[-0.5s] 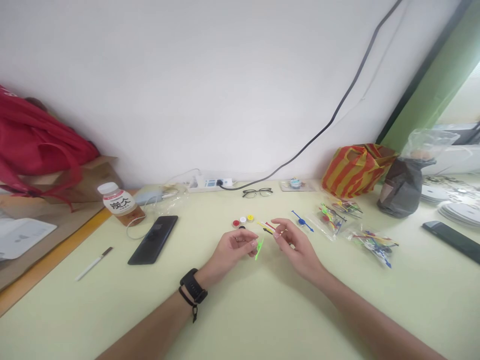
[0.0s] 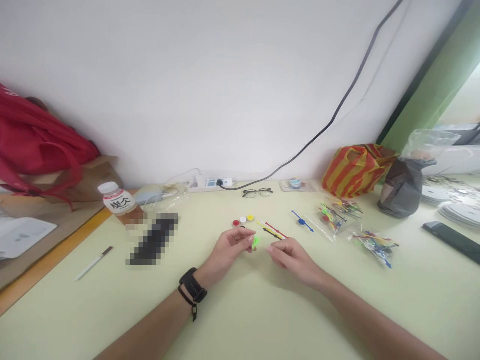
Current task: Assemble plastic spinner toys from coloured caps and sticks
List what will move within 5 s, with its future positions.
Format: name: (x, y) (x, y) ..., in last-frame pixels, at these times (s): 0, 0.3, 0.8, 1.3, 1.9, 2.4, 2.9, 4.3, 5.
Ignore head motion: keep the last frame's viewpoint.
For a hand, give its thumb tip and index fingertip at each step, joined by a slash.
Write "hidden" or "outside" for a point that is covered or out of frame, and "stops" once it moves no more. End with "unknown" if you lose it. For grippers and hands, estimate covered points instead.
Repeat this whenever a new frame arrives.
green plastic spinner: (256, 242) (257, 242) (256, 241) (257, 243) (258, 247) (259, 249) (259, 255) hidden (296, 225)
black round cap: (242, 229) (242, 229) (242, 229) (242, 229) (242, 229) (242, 229) (242, 229) (251, 236) (261, 247)
left hand: (256, 240)/(257, 236) (255, 238)/(257, 236) (254, 237)/(256, 238) (256, 239)/(257, 237) (257, 240)/(258, 239) (260, 244)/(261, 243) (263, 244)/(259, 259) (248, 244)/(253, 238) (254, 255)/(266, 247)
right hand: (267, 246)/(285, 269) (268, 244)/(273, 215) (267, 252)/(263, 222) (264, 253)/(278, 275) (262, 256)/(263, 262) (263, 258)/(265, 265) (265, 262)/(264, 256) (298, 224)/(298, 224) (281, 242)/(275, 244)

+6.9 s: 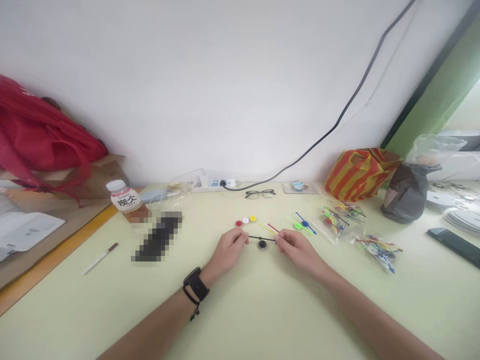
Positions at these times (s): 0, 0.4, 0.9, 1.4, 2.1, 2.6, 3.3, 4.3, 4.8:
red pointer stick: (274, 228) (274, 228) (274, 228) (274, 228) (274, 228) (274, 228) (274, 228) (284, 228) (286, 230)
left hand: (247, 234)/(246, 245) (253, 239)/(247, 251) (254, 240)/(248, 253) (254, 240)/(248, 253) (258, 245)/(264, 238) (262, 255)/(267, 244) (249, 235)/(252, 228) (239, 233)/(244, 224) (238, 232)/(245, 227)
right hand: (273, 235)/(281, 248) (274, 238)/(281, 248) (275, 240)/(281, 248) (276, 240)/(280, 248) (275, 240)/(281, 248) (274, 237)/(278, 243) (289, 220)/(298, 239) (294, 233)/(291, 237) (294, 233)/(288, 239)

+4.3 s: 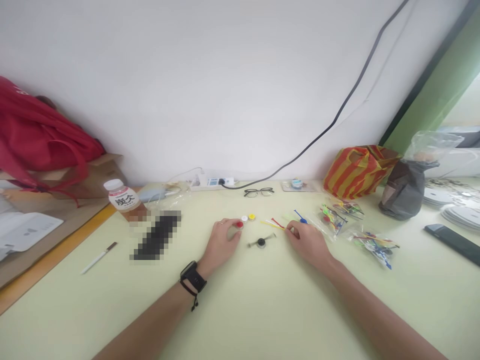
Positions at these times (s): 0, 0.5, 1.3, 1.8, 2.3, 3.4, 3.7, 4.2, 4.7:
black round cap: (261, 242) (261, 242) (261, 242) (261, 242) (261, 242) (261, 242) (260, 243) (297, 231) (301, 225)
black pointer stick: (261, 241) (261, 241) (261, 241) (261, 241) (261, 241) (261, 241) (260, 242) (295, 230) (301, 223)
red round cap: (239, 224) (240, 226) (239, 227) (239, 228) (239, 228) (240, 231) (241, 231) (241, 232) (265, 250)
red pointer stick: (281, 226) (284, 228) (289, 228) (288, 230) (306, 215) (286, 233) (274, 252) (306, 231) (306, 225)
left hand: (238, 231)/(242, 222) (237, 230)/(243, 226) (239, 230)/(241, 230) (239, 230)/(242, 230) (240, 230)/(242, 230) (241, 228)/(244, 233) (243, 235)/(247, 232) (242, 236)/(246, 234) (252, 251)/(257, 237)
right hand: (292, 232)/(290, 235) (292, 231)/(287, 237) (294, 228)/(292, 233) (297, 225)/(297, 229) (306, 222)/(306, 224) (291, 235)/(286, 234) (278, 252)/(265, 248) (304, 234)/(305, 237) (306, 230)/(305, 229)

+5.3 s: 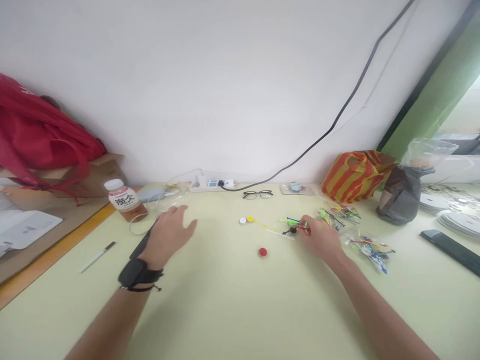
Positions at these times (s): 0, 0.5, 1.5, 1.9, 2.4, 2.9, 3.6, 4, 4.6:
red round cap: (263, 252) (263, 252) (263, 252) (263, 252) (263, 252) (263, 252) (263, 252) (263, 252) (253, 249)
red pointer stick: (303, 228) (302, 229) (302, 229) (302, 230) (302, 230) (300, 230) (297, 230) (287, 238) (259, 244)
left hand: (196, 220)/(188, 210) (172, 228)/(160, 218) (168, 224)/(160, 231) (147, 231)/(144, 230) (160, 229)/(145, 231) (171, 226)/(151, 215) (177, 224)/(160, 209) (258, 266)/(263, 250) (247, 254)/(253, 237)
right hand: (303, 230)/(302, 230) (300, 231)/(300, 233) (298, 230)/(299, 234) (297, 231)/(299, 234) (296, 231)/(298, 235) (296, 231)/(298, 235) (293, 230)/(295, 234) (280, 236)/(270, 236) (267, 246)/(260, 245)

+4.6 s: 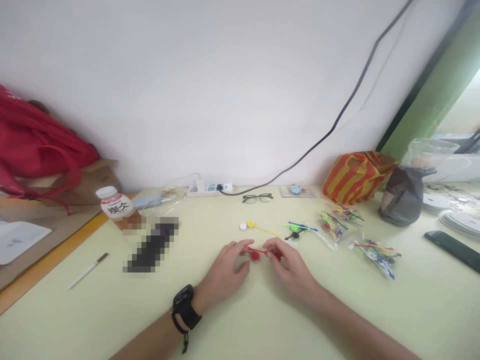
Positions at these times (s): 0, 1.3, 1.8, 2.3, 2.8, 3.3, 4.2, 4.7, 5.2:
white round cap: (243, 226) (243, 226) (243, 226) (243, 226) (243, 226) (243, 226) (243, 225) (228, 249) (226, 253)
white pointer stick: (281, 240) (281, 240) (281, 240) (281, 240) (281, 240) (279, 237) (290, 232) (300, 232) (297, 236)
left hand: (249, 262)/(255, 244) (251, 265)/(257, 262) (251, 268)/(266, 260) (253, 274)/(264, 263) (247, 253)/(246, 239) (239, 243)/(238, 237) (236, 245)/(248, 225) (237, 245)/(242, 248) (237, 247)/(240, 249)
right hand: (270, 253)/(262, 252) (262, 257)/(270, 256) (268, 251)/(273, 252) (268, 253)/(271, 254) (276, 238)/(283, 255) (287, 237)/(288, 244) (292, 236)/(288, 235) (299, 234)/(297, 235) (300, 226)/(299, 229)

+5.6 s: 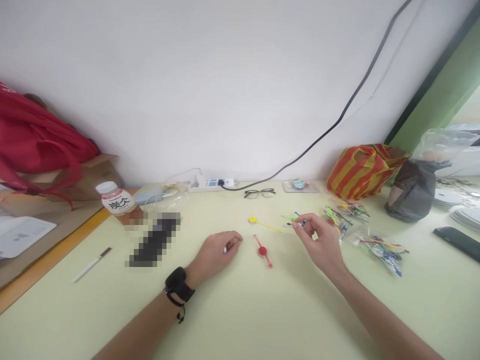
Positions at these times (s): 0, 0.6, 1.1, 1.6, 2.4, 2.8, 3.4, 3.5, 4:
red round cap: (262, 251) (262, 251) (262, 251) (262, 251) (262, 250) (274, 242) (294, 230) stops
red pointer stick: (263, 251) (263, 251) (263, 251) (263, 251) (263, 249) (271, 251) (292, 233) stops
white round cap: (226, 249) (226, 249) (226, 249) (226, 250) (226, 249) (226, 250) (244, 247) (245, 247) (253, 251)
white pointer stick: (299, 226) (295, 225) (296, 223) (296, 222) (255, 245) (267, 235) (284, 220) (277, 214) (255, 245)
left hand: (238, 243)/(242, 244) (238, 243)/(242, 244) (238, 243)/(242, 244) (238, 243)/(242, 244) (238, 243)/(243, 244) (239, 244)/(243, 244) (248, 250)/(250, 247) (253, 251)/(252, 249) (261, 256)/(264, 251)
right hand: (296, 224)/(298, 227) (294, 228)/(292, 225) (298, 233)/(294, 222) (296, 228)/(300, 220) (264, 284)/(252, 261) (282, 249)/(270, 255) (293, 233)/(291, 234) (291, 233)/(289, 235) (271, 252)/(270, 254)

